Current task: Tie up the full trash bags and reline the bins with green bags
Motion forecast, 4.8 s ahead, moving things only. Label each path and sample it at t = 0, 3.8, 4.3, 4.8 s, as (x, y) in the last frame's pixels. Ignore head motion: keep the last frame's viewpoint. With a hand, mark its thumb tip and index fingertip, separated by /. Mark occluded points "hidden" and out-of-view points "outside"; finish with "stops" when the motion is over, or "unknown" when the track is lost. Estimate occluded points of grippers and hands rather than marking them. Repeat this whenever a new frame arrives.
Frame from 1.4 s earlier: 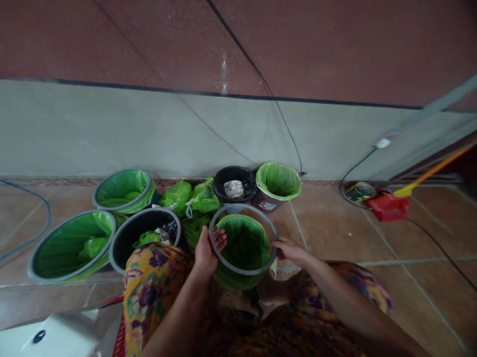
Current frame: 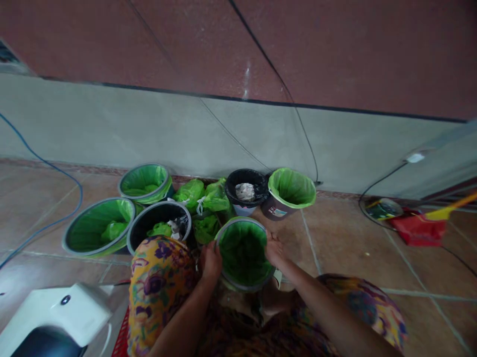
small round waste bin: (243, 259) (252, 255) (250, 258) (249, 259)
grey plastic bin rim ring: (243, 254) (256, 260) stops
left hand: (217, 249)/(216, 244) (228, 234)/(227, 234) (226, 239)/(227, 233) (225, 237)/(227, 235)

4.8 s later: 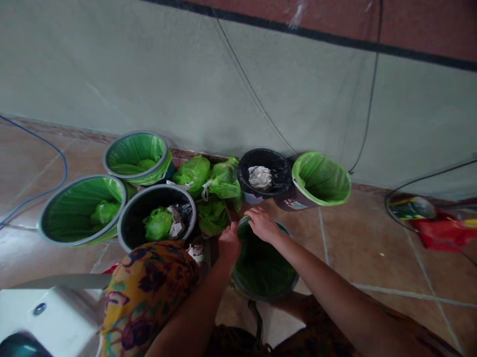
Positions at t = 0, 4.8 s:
left hand: (235, 232)/(238, 229) (231, 246)/(234, 253)
right hand: (252, 221)/(246, 217) (289, 267)/(287, 263)

